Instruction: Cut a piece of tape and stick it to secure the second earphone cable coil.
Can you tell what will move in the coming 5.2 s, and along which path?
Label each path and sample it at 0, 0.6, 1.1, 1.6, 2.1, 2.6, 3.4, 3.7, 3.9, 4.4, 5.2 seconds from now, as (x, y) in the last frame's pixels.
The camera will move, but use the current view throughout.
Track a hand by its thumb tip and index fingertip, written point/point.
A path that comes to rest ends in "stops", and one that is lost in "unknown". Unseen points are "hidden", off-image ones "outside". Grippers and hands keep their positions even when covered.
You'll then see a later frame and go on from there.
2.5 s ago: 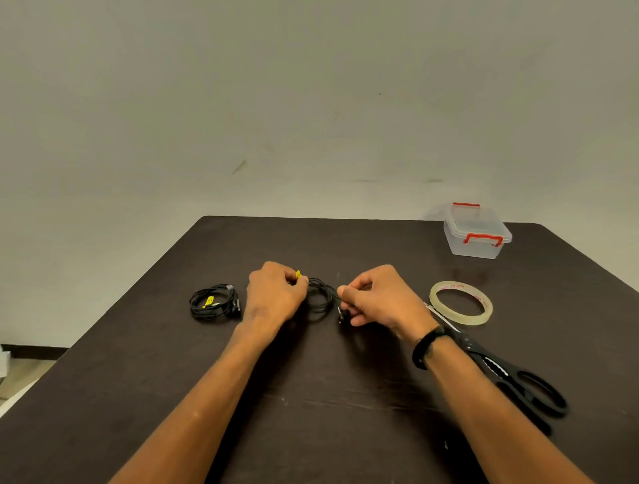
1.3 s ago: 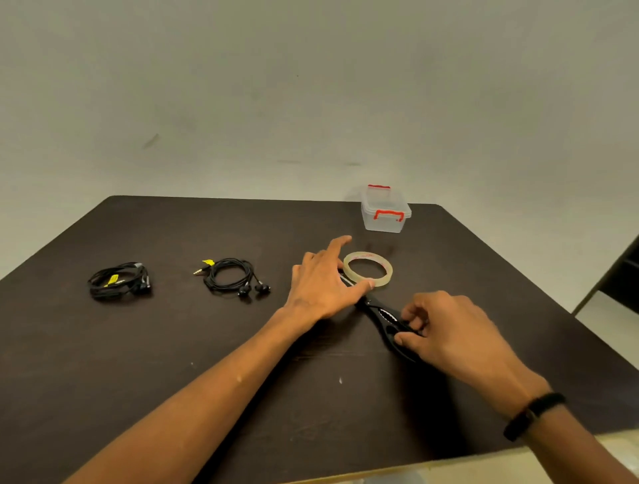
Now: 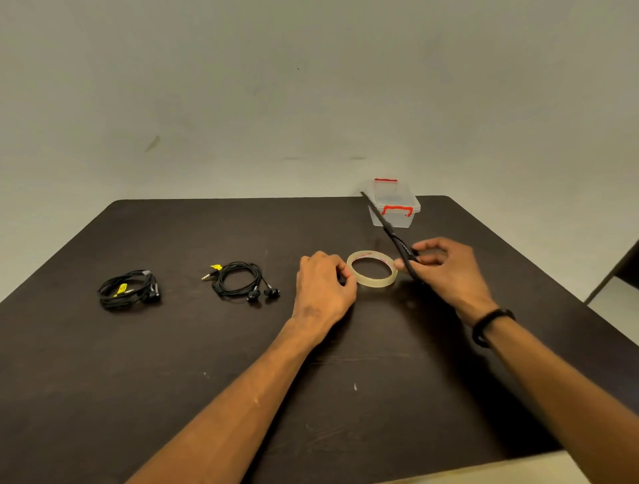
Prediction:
black scissors: (395, 239) (396, 243) (437, 255) (406, 269) (369, 255) (400, 255) (395, 302) (386, 293) (383, 290) (387, 297) (406, 325)
roll of clear tape: (371, 268) (382, 264) (370, 280) (369, 283) (373, 273) (390, 273) stops
small piece of clear tape: hidden hidden hidden hidden hidden hidden (345, 274) (342, 274) (342, 275) (341, 279) (368, 255)
left hand: (352, 273)/(350, 278) (350, 290)/(347, 292) (351, 294)/(347, 279) (337, 288)/(331, 276) (336, 291)/(335, 291) (338, 280)/(330, 274) (334, 274)/(328, 275) (330, 277)/(329, 278) (331, 278)/(329, 279) (331, 280)/(330, 280) (369, 269)/(347, 243)
right hand: (393, 265)/(411, 252) (398, 259)/(415, 255) (427, 261)/(452, 275) (396, 284)/(411, 284) (374, 282)/(387, 262) (389, 266)/(412, 260) (404, 297)/(410, 339) (391, 282)/(398, 322) (387, 279)/(394, 318) (389, 295)/(404, 320) (422, 364)/(433, 332)

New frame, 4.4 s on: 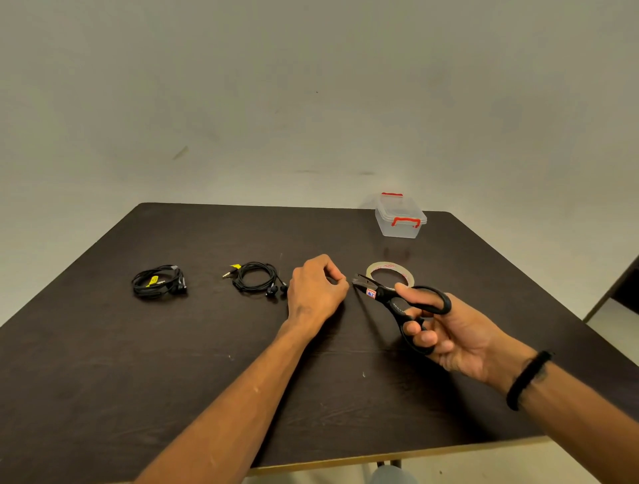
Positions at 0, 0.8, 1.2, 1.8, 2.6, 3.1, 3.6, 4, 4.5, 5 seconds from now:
black scissors: (392, 299) (408, 327) (446, 342) stops
small piece of clear tape: (351, 280) (375, 261) (385, 253) (370, 234) (269, 242) (279, 251) (269, 242) (270, 246) (270, 236) (263, 237)
left hand: (342, 281)/(341, 281) (377, 273)/(356, 249) (394, 267)/(379, 247) (351, 241)/(360, 241) (240, 226)/(243, 237) (254, 264)/(252, 259) (255, 261)/(253, 258) (254, 255)/(249, 254) (258, 241)/(261, 247) (254, 250)/(255, 259)
right hand: (397, 292)/(408, 316) (424, 357)/(434, 330) (488, 367)/(473, 333) (429, 288)/(431, 283) (279, 237)/(287, 222) (290, 243)/(300, 225) (259, 271)/(278, 220) (264, 272)/(279, 223) (265, 258)/(295, 211) (268, 242)/(291, 212)

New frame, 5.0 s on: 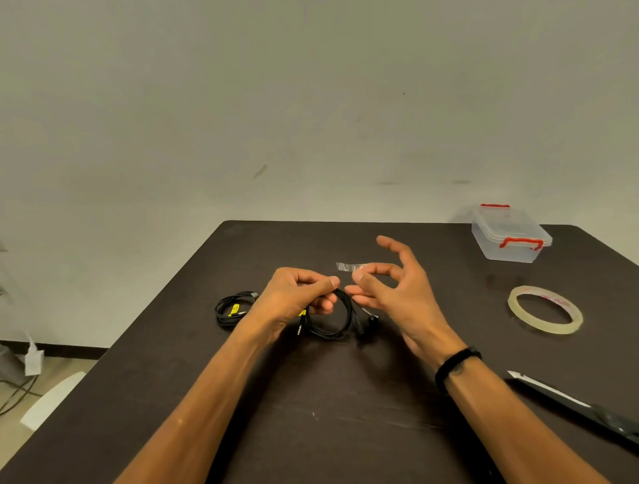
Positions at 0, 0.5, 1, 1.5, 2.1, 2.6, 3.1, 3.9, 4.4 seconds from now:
coiled black earphones: (329, 314) (331, 317) (332, 319) (333, 317) (335, 312) (337, 303) stops
small piece of clear tape: (347, 266) (345, 299) (351, 287) (348, 289) (345, 285) (350, 277) stops
left hand: (337, 281)/(337, 290) (338, 282)/(338, 290) (341, 283)/(343, 293) (343, 281)/(346, 290) (341, 276)/(346, 286) (341, 270)/(345, 279) (338, 267)/(344, 276) (338, 266)/(344, 274) (336, 258)/(336, 263)
right hand: (355, 274)/(379, 237) (349, 289)/(358, 255) (345, 295)/(357, 249) (346, 291)/(359, 257) (345, 285)/(364, 271) (346, 282)/(360, 280) (346, 280)/(351, 261) (345, 279)/(346, 282) (346, 286)/(347, 289)

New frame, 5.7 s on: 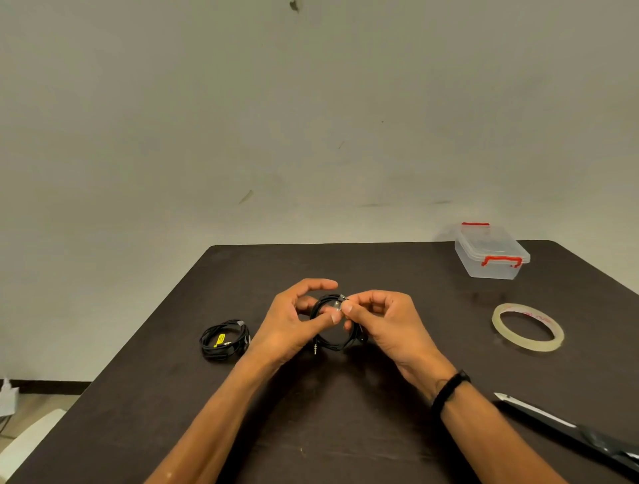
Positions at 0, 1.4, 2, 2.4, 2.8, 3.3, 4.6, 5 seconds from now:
coiled black earphones: (334, 322) (336, 327) (337, 331) (332, 329) (336, 323) (333, 326) (302, 353) (257, 377)
small piece of clear tape: (339, 301) (337, 303) (331, 303) (327, 302) (331, 297) (328, 300) (301, 327) (279, 338)
left hand: (342, 313)/(337, 284) (336, 307)/(335, 297) (324, 297)/(329, 309) (323, 300)/(325, 298) (321, 289)/(336, 307) (321, 287)/(335, 323) (278, 268)/(280, 299) (242, 316)/(251, 330)
right hand: (344, 305)/(343, 305) (341, 308)/(346, 304) (337, 307)/(341, 301) (334, 308)/(338, 300) (339, 303)/(343, 295) (338, 307)/(342, 300) (315, 339)/(322, 330) (271, 331)/(276, 339)

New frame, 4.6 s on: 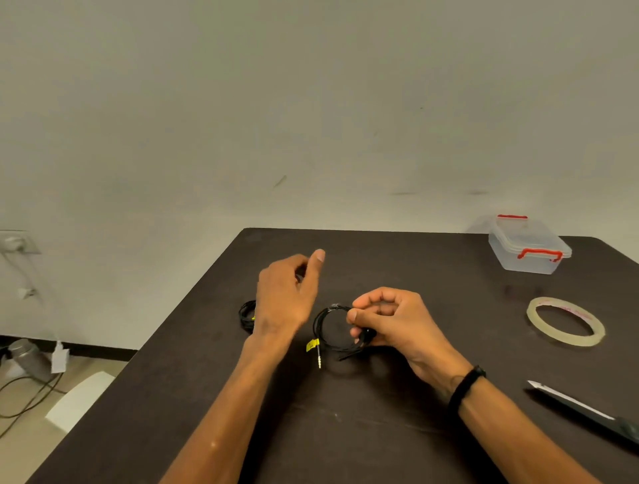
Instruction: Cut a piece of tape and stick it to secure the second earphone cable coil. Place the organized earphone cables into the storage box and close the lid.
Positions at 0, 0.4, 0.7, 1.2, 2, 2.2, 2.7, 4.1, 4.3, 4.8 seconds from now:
coiled black earphones: (337, 329) (297, 349) stops
small piece of clear tape: (335, 306) (314, 315) (298, 322) (298, 322) (298, 322) hidden hidden hidden hidden hidden
clear plastic box with red latches: (527, 254) (527, 254) (527, 254) (540, 249) (450, 305) (451, 364) (452, 455) (453, 440) stops
clear plastic lid: (529, 236) (529, 236) (529, 236) (543, 234) (455, 283) (456, 338) (458, 427) (445, 346) (421, 301) (396, 310)
left hand: (318, 248)/(317, 278) (283, 291)/(290, 305) (396, 298)/(389, 308) (474, 293)/(475, 299) (386, 255)/(387, 269) (389, 315)/(385, 314) (368, 395)/(378, 402) (369, 312)/(365, 372) (344, 269)/(363, 298) (299, 296)/(303, 290)
right hand: (350, 317)/(356, 310) (308, 308)/(312, 315) (394, 296)/(392, 301) (538, 239)/(539, 252) (505, 290)/(507, 308) (518, 340)/(514, 366) (554, 403)/(538, 443) (538, 320)/(512, 328) (500, 265)/(474, 288) (444, 310)/(448, 312)

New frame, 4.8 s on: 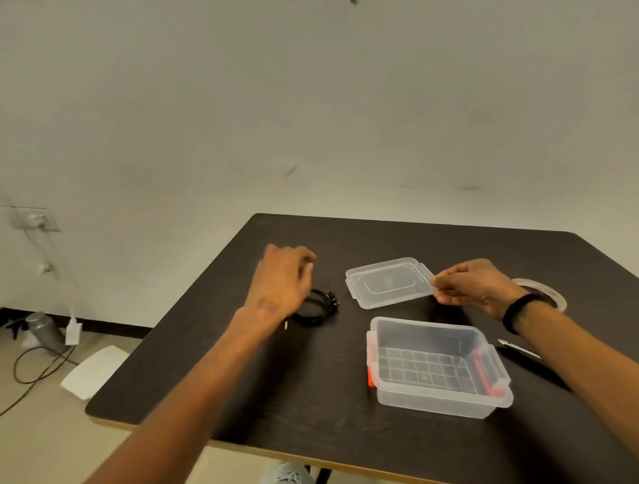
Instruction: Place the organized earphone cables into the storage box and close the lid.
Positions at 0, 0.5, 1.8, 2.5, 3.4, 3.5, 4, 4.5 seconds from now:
coiled black earphones: (313, 307) (306, 306) (342, 257) (467, 333) (468, 350) (468, 347) (469, 343) (472, 340)
coiled black earphones: (275, 284) (277, 283) (302, 250) (416, 316) (415, 344) (415, 337) (413, 337) (406, 360)
left hand: (310, 266)/(313, 263) (271, 292)/(279, 265) (294, 249)/(290, 249) (417, 324)/(415, 327) (412, 351)/(408, 349) (409, 339)/(405, 339) (407, 332)/(405, 331) (410, 349)/(417, 343)
right hand: (433, 283)/(436, 286) (321, 323)/(310, 308) (357, 261)/(349, 256) (495, 349)/(492, 325) (486, 367)/(492, 352) (490, 365)/(497, 349) (489, 356)/(500, 344) (486, 357)/(496, 344)

